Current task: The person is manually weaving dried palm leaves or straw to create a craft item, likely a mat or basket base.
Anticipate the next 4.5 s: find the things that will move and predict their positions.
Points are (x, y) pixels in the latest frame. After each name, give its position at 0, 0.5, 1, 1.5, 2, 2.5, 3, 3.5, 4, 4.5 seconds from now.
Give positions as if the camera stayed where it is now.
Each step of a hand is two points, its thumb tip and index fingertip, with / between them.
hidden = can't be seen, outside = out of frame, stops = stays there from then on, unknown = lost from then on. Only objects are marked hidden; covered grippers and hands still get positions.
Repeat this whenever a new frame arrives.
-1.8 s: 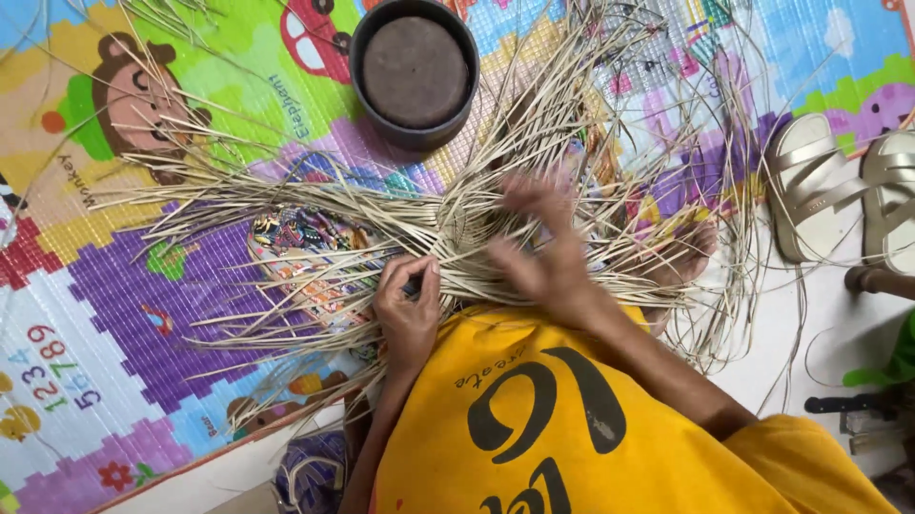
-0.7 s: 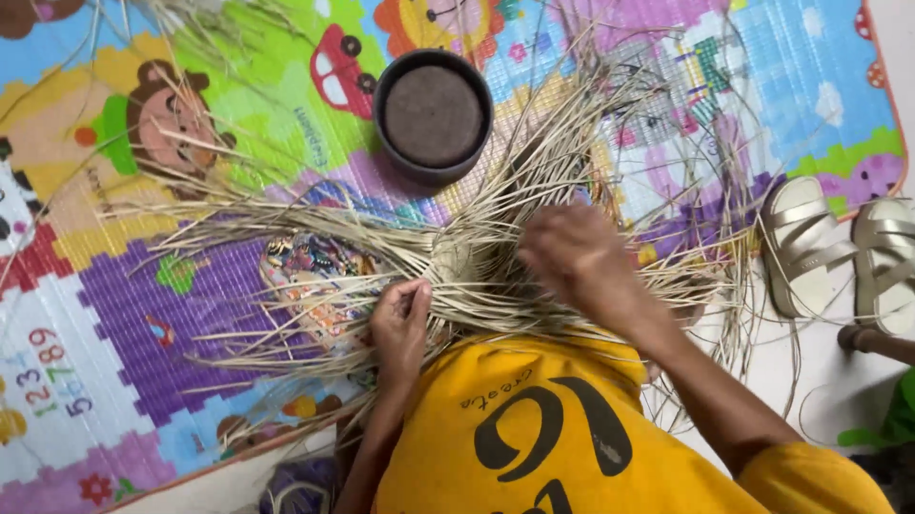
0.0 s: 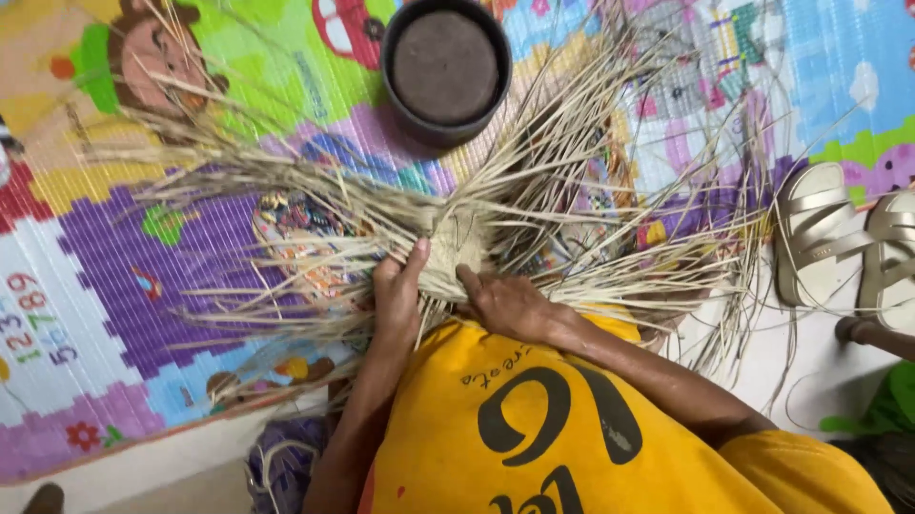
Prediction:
partly woven straw piece with long loose strands: (453, 248) (445, 221) (448, 207) (475, 216) (456, 222) (449, 223) (446, 218) (441, 212) (447, 223) (460, 224)
left hand: (418, 247)/(422, 262) (422, 219)/(417, 249) (440, 229)/(437, 227) (475, 223)/(456, 194) (445, 283)/(420, 268) (416, 230)/(423, 237) (420, 247)/(432, 249) (423, 254)/(437, 248) (441, 251)/(447, 247) (443, 248)/(452, 244)
right hand: (466, 307)/(461, 269) (461, 271)/(460, 231) (447, 223)/(442, 213) (381, 391)/(377, 393) (463, 209)/(455, 204) (454, 234)/(447, 212) (443, 241)/(442, 234) (421, 249)/(424, 242) (446, 253)/(450, 243) (468, 258)/(473, 262)

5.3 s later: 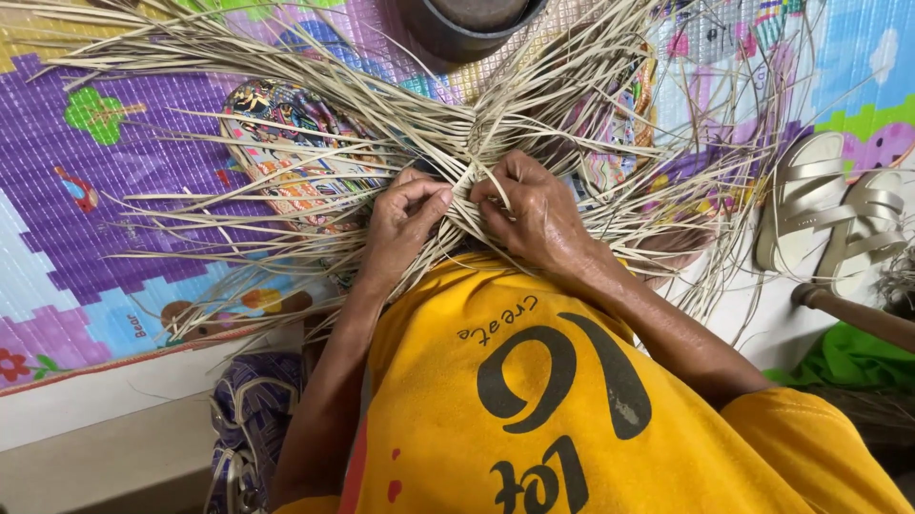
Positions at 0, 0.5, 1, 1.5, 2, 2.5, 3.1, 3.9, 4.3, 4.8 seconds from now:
partly woven straw piece with long loose strands: (469, 171) (497, 175) (521, 156) (462, 162) (454, 162) (454, 148) (454, 162) (463, 165) (464, 159) (462, 155)
right hand: (485, 208)/(479, 202) (477, 209)/(501, 225) (499, 198)/(500, 182) (448, 210)/(455, 194) (440, 210)/(445, 191) (441, 205)/(432, 181) (451, 225)/(452, 215) (466, 226)/(475, 228) (454, 216)/(465, 215) (444, 193)/(449, 168)

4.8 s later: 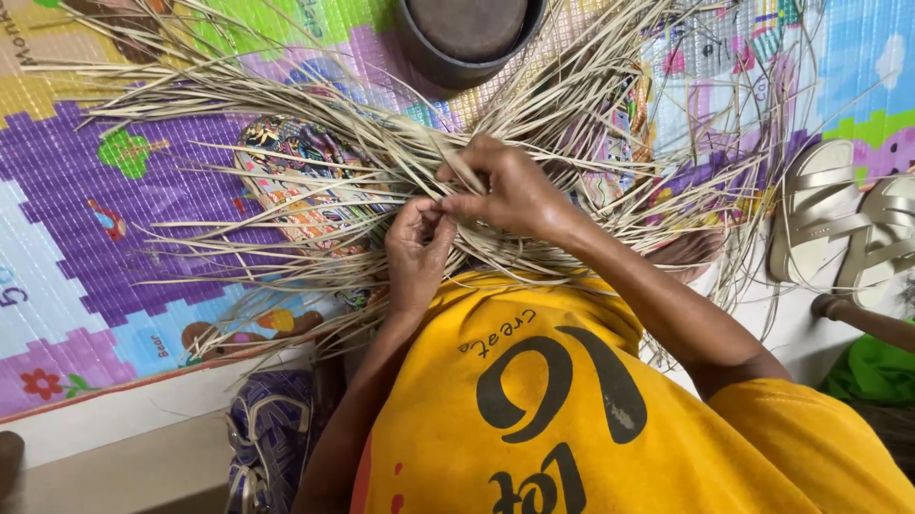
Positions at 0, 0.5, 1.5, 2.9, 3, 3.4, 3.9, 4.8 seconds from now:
partly woven straw piece with long loose strands: (460, 171) (461, 176) (463, 175) (471, 189) (470, 190) (462, 184) (463, 187) (470, 193)
left hand: (452, 215)/(450, 216) (444, 212)/(454, 225) (453, 216)/(451, 222) (458, 217)/(459, 241) (458, 217)/(460, 239) (464, 225)/(459, 229) stops
right hand: (444, 208)/(448, 184) (456, 233)/(463, 221) (452, 209)/(455, 182) (487, 252)/(501, 262) (476, 242)/(486, 250) (449, 225)/(458, 227) (465, 248)/(478, 237) (487, 241)/(489, 235)

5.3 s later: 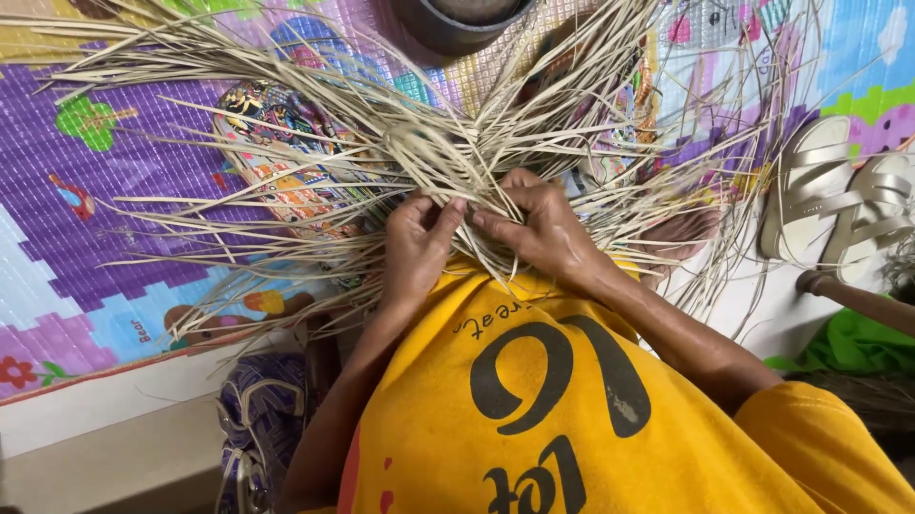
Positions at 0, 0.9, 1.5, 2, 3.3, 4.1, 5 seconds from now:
left hand: (459, 203)/(465, 215) (456, 214)/(451, 227) (431, 203)/(433, 189) (450, 199)/(452, 220) (460, 210)/(453, 218) (469, 212)/(467, 210) (448, 218)/(439, 200)
right hand: (476, 229)/(483, 226) (439, 194)/(467, 184) (448, 233)/(467, 224) (481, 212)/(498, 225) (475, 205)/(469, 179) (459, 196)/(479, 190) (475, 213)/(474, 206)

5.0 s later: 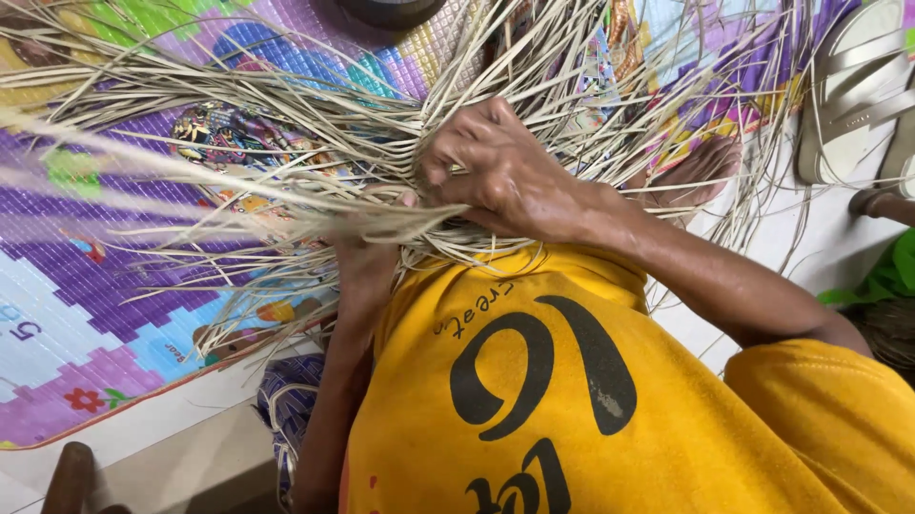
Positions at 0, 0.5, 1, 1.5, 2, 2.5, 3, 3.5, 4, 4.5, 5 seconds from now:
partly woven straw piece with long loose strands: (423, 166) (434, 158) (423, 149) (410, 154) (409, 133) (390, 142) (405, 125) (402, 114) (391, 142) (402, 149) (405, 149)
left hand: (415, 216)/(405, 197) (422, 191)/(416, 191) (410, 163)/(408, 156) (17, 197)/(81, 184) (386, 160)/(388, 192) (366, 155)/(356, 182) (390, 163)/(375, 152) (373, 173)/(378, 173) (357, 173)/(351, 175) (366, 180)/(380, 186) (358, 171)/(373, 179)
right hand: (430, 208)/(426, 202) (597, 82)/(615, 58) (410, 258)/(439, 190) (429, 207)/(443, 206) (405, 207)/(400, 193) (412, 214)/(416, 174) (386, 182)/(400, 172) (363, 173)/(366, 179) (402, 149)/(405, 145) (431, 232)/(439, 222) (434, 267)/(420, 213)

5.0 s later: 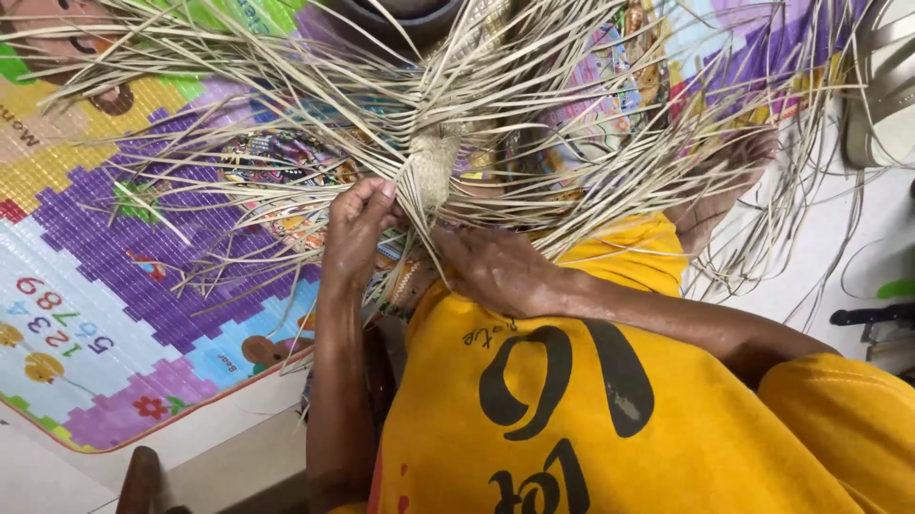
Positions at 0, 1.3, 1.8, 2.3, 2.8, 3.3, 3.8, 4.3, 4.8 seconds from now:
left hand: (385, 186)/(398, 193) (414, 208)/(424, 210) (434, 213)/(440, 210) (440, 206)/(447, 204) (422, 213)/(429, 219) (437, 212)/(431, 218) (420, 201)/(420, 199) (422, 200)/(434, 210) (430, 198)/(438, 210)
right hand: (454, 277)/(442, 225) (436, 192)/(424, 193) (441, 223)/(446, 215) (443, 224)/(442, 214) (455, 228)/(467, 222) (401, 226)/(414, 229) (417, 210)/(432, 199) (444, 220)/(448, 211) (443, 217)/(449, 216)

